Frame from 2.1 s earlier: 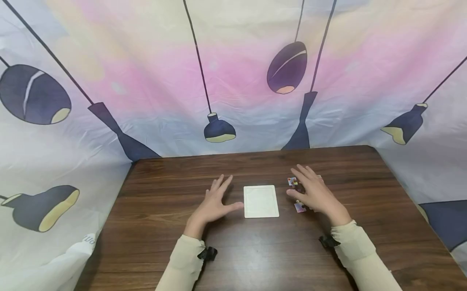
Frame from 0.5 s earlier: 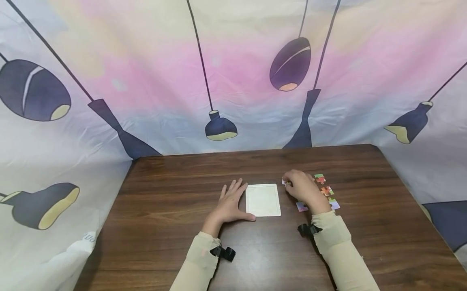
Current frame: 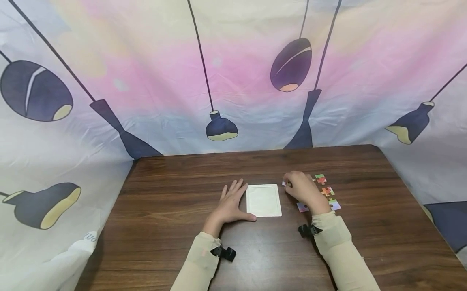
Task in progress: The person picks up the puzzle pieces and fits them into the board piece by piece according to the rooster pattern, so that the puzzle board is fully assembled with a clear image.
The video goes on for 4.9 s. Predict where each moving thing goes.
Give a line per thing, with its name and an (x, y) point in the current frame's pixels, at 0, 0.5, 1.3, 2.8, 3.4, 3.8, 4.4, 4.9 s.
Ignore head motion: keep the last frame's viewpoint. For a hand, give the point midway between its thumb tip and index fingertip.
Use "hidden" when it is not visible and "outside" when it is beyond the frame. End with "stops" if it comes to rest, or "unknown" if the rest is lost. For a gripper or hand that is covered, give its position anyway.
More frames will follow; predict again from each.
lilac and yellow corner puzzle piece: (285, 184) (271, 189) (256, 193) stops
right hand: (278, 184) (263, 189) (250, 195) (247, 197) (244, 197) (256, 189) (285, 182) (302, 178)

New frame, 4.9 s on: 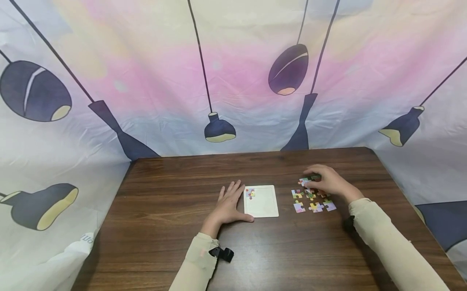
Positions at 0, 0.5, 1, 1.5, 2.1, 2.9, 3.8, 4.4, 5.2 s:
light blue edge puzzle piece: (304, 182) (304, 182) (304, 182) (305, 180) (304, 179) (305, 177) (294, 175) (276, 181) (260, 191)
right hand: (298, 179) (302, 182) (302, 183) (302, 181) (302, 181) (302, 178) (292, 175) (274, 181) (257, 191)

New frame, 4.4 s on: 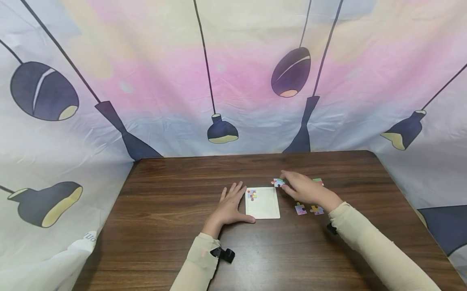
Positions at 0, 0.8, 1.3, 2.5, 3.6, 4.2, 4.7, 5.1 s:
light blue edge puzzle piece: (278, 183) (262, 192) stops
right hand: (275, 182) (259, 193) (257, 191) (255, 196) (312, 178) (317, 182) stops

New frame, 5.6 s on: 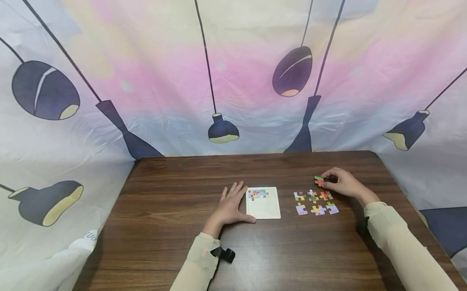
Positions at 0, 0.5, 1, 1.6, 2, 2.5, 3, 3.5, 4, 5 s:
green and red corner puzzle piece: (319, 181) (309, 180) (296, 182) (281, 187) (274, 189) (271, 192) stops
right hand: (316, 181) (306, 180) (293, 182) (278, 187) (271, 190) (268, 192) (267, 194) (266, 195) (264, 196) (283, 188)

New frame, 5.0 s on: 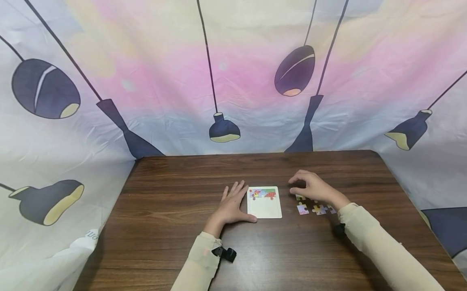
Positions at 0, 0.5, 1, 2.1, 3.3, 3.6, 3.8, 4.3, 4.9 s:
lilac, green and yellow edge puzzle piece: (300, 197) (300, 197) (300, 197) (300, 194) (283, 194) (280, 195) (280, 195) (275, 196) (267, 196)
right hand: (284, 187) (297, 192) (299, 196) (297, 195) (280, 195) (277, 196) (276, 196) (273, 195) (265, 197)

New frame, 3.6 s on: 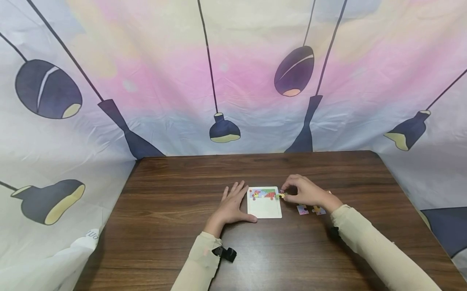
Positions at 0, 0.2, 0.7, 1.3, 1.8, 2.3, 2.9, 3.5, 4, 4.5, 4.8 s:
lilac, green and yellow edge puzzle piece: (280, 195) (279, 195) (275, 196) (267, 196) (261, 197) (257, 200) stops
right hand: (277, 196) (276, 196) (272, 196) (265, 197) (259, 198) (254, 201) (252, 203) (251, 204) (259, 196) (277, 192) (287, 191)

